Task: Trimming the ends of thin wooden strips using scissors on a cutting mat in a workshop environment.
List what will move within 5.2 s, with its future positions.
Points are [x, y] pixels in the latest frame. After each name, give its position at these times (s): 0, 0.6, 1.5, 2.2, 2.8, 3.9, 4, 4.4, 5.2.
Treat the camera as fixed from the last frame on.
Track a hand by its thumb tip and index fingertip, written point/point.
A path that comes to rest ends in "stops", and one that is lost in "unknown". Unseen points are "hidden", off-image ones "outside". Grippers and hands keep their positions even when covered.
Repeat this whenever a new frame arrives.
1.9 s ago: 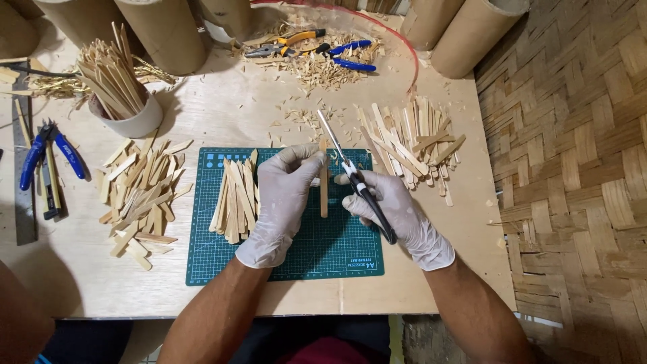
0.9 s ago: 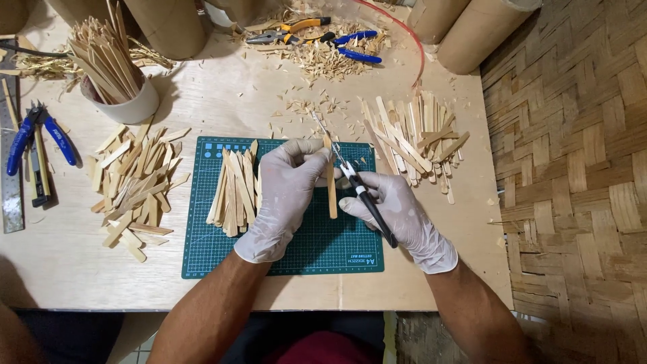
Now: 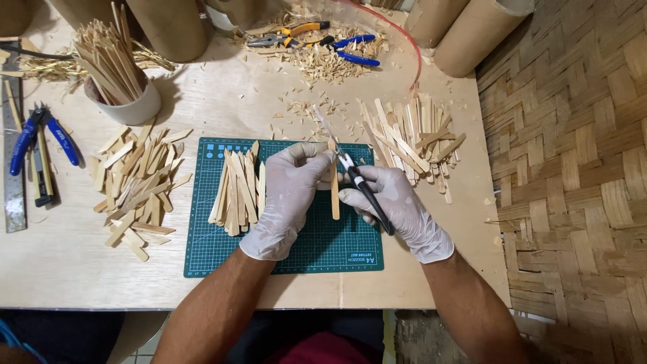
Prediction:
black and white scissors: [350, 167] [415, 150] [413, 144] [419, 149] [375, 149] [353, 168] stops
thin wooden strip: [334, 180] [249, 186] hidden hidden hidden hidden hidden hidden hidden
thin wooden strip: hidden hidden hidden hidden [353, 152] [328, 168] [329, 170] [334, 174] [335, 179]
left hand: [338, 153]/[337, 153] [256, 162]/[248, 152] [381, 178]/[378, 174] [357, 176]/[360, 166] [344, 130]/[341, 119] [328, 142]/[325, 134] [333, 143]/[330, 138] [339, 146]/[335, 148] [343, 152]/[338, 154]
right hand: [337, 197]/[338, 183] [392, 164]/[401, 142] [413, 165]/[422, 141] [422, 167]/[429, 146] [353, 178]/[365, 137] [344, 199]/[343, 174] [343, 199]/[342, 175] [341, 198]/[339, 176] [339, 194]/[339, 181]

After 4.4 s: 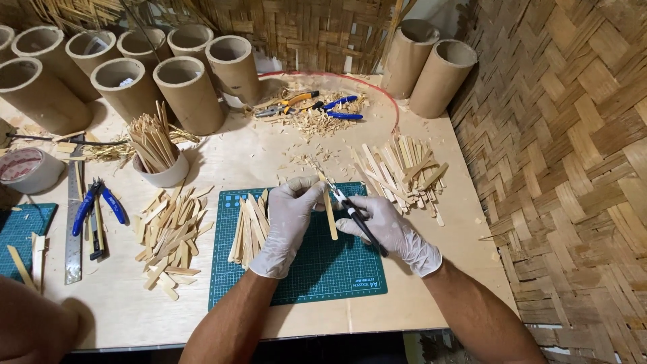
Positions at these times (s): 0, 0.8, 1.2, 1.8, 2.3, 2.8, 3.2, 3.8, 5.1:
black and white scissors: [344, 202] [344, 201] [343, 200] [344, 194] [342, 197] [338, 202] [337, 201] [339, 201] [357, 180]
thin wooden strip: [329, 206] [331, 211] [330, 209] [326, 205] [321, 200] [318, 203] [321, 204] [323, 204] [270, 207]
left hand: [330, 183]/[327, 185] [334, 187]/[331, 190] [330, 185]/[328, 188] [326, 179]/[325, 180] [321, 175]/[318, 175] [323, 177]/[318, 175] [325, 179]/[319, 175] [326, 179]/[321, 179] [274, 178]/[270, 167]
right hand: [335, 224]/[333, 207] [333, 222]/[334, 212] [332, 220]/[337, 216] [334, 215]/[335, 206] [330, 219]/[331, 201] [332, 227]/[332, 212] [332, 225]/[332, 212] [333, 226]/[333, 214] [345, 203]/[348, 188]

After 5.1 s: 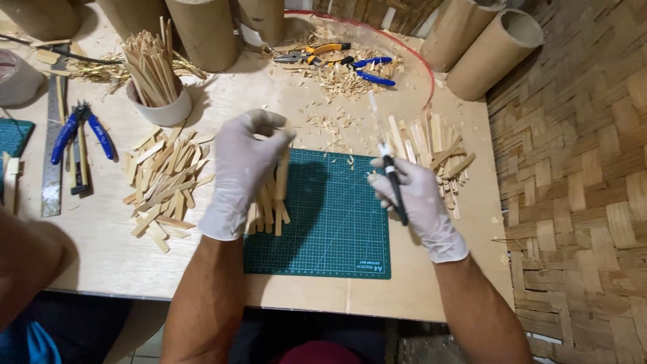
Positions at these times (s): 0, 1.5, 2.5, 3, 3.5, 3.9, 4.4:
black and white scissors: [386, 157] [425, 143] [390, 168] [405, 161] [444, 138] [440, 138] [440, 147]
thin wooden strip: hidden hidden [367, 174] [388, 172] hidden hidden hidden
left hand: [292, 138]/[289, 123] [384, 181]/[382, 165] [378, 165]/[372, 144] [378, 167]/[365, 148] [370, 165]/[370, 152] [376, 171]/[380, 159] [398, 197]/[400, 181]
right hand: [369, 181]/[373, 163] [418, 163]/[423, 147] [380, 198]/[382, 172] [387, 192]/[397, 166] [444, 152]/[452, 126] [441, 148]/[453, 123] [392, 167]/[412, 152]

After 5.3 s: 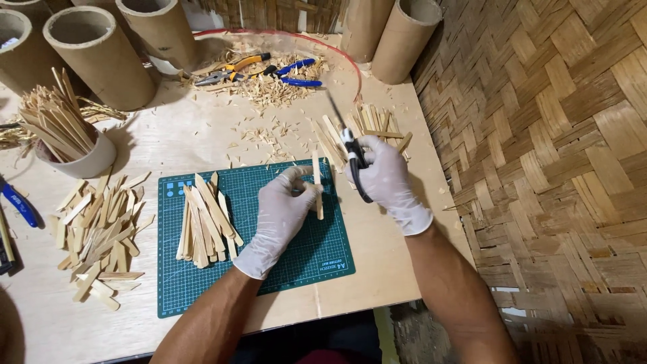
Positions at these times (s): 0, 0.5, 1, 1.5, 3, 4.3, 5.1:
black and white scissors: [349, 143] [339, 148] [356, 137] [350, 138] [306, 181] [298, 183] [300, 183]
thin wooden strip: [317, 184] [321, 184] [310, 185] [332, 197] [288, 191] [279, 188] [281, 190]
left hand: [319, 189]/[311, 171] [321, 183]/[314, 164] [311, 186]/[311, 175] [336, 200]/[338, 190] [290, 163]/[285, 157] [275, 161]/[274, 157] [277, 163]/[276, 161]
right hand: [346, 165]/[349, 148] [323, 181]/[330, 153] [349, 163]/[354, 143] [331, 168]/[339, 140] [300, 212]/[299, 199] stops

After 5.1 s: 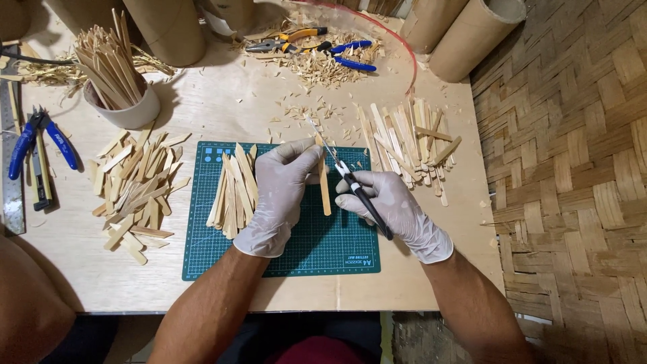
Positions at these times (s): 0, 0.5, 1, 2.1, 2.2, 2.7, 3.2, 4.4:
black and white scissors: [345, 173] [372, 149] [437, 120] [406, 128] [407, 126] [412, 131] [356, 164] [354, 170]
thin wooden strip: [323, 176] [265, 174] hidden hidden hidden hidden hidden hidden
thin wooden strip: hidden hidden hidden hidden hidden [386, 149] [338, 171] [344, 185]
left hand: [326, 148]/[323, 145] [267, 134]/[265, 116] [293, 141]/[288, 129] [368, 183]/[370, 174] [367, 184]/[369, 174] [364, 167]/[360, 149] [333, 148]/[330, 144] [346, 162]/[343, 159]
right hand: [338, 203]/[336, 189] [354, 179]/[362, 155] [430, 140]/[437, 125] [411, 152]/[420, 131] [410, 152]/[420, 130] [390, 161]/[400, 142] [345, 194]/[347, 176] [347, 198]/[343, 183]

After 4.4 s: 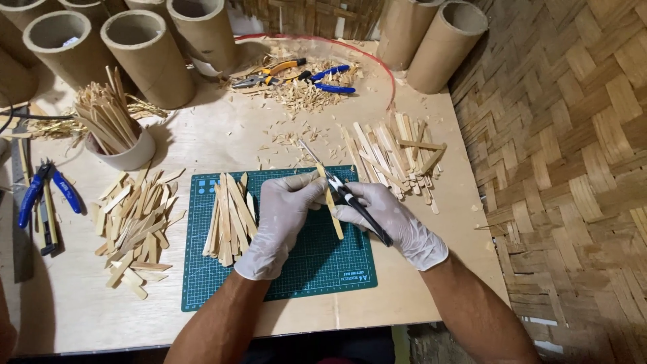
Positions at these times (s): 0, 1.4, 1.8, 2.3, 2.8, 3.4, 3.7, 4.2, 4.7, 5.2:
thin wooden strip: [331, 202] [309, 188] [311, 188] [315, 193] [317, 195] [322, 200] stops
left hand: [330, 180]/[328, 178] [302, 162]/[307, 160] [306, 161]/[303, 162] [321, 165]/[315, 162] [321, 166]/[316, 165] [326, 171]/[322, 173] stops
right hand: [333, 214]/[330, 200] [331, 203]/[331, 193] [330, 210]/[329, 196] [324, 215]/[325, 202] [325, 216]/[324, 202] [325, 214]/[324, 200] [324, 211]/[323, 198] [321, 208]/[320, 196] stops

